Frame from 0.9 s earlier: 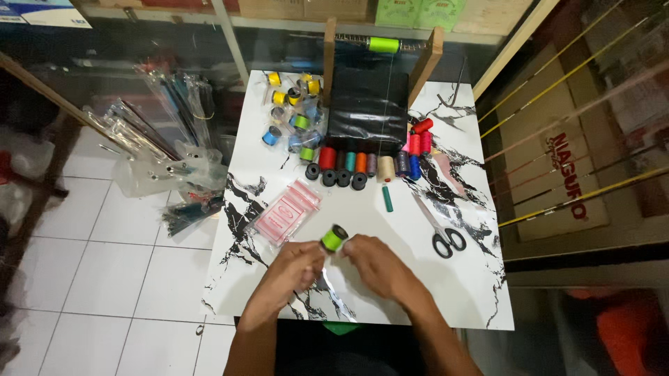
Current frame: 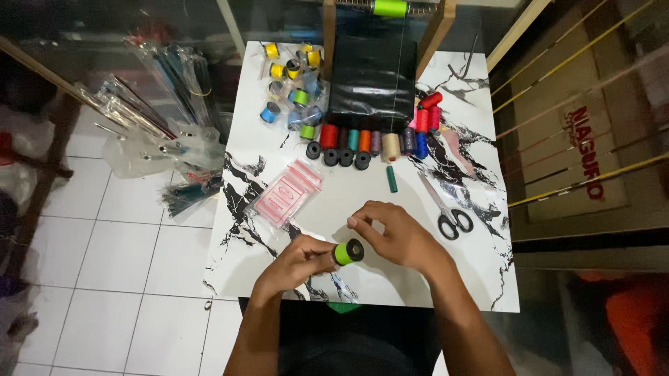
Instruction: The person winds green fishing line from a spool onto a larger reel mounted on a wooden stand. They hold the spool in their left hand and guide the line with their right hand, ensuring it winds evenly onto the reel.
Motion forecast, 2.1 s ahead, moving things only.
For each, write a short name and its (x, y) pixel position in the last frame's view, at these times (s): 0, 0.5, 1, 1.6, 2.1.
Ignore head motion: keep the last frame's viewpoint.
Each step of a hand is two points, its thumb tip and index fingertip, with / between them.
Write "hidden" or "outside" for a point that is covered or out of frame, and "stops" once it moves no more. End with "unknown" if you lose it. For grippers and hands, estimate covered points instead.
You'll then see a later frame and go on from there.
small black spool of green line: (348, 252) (350, 239) (344, 227) (332, 236) (327, 240)
left hand: (340, 254)/(340, 273) (337, 247)/(349, 248) (335, 234)/(347, 227) (322, 243)/(336, 246) (318, 247)/(325, 255)
right hand: (353, 219)/(353, 235) (374, 213)/(367, 215) (374, 229)/(367, 224) (352, 252)/(347, 229) (345, 239)/(337, 236)

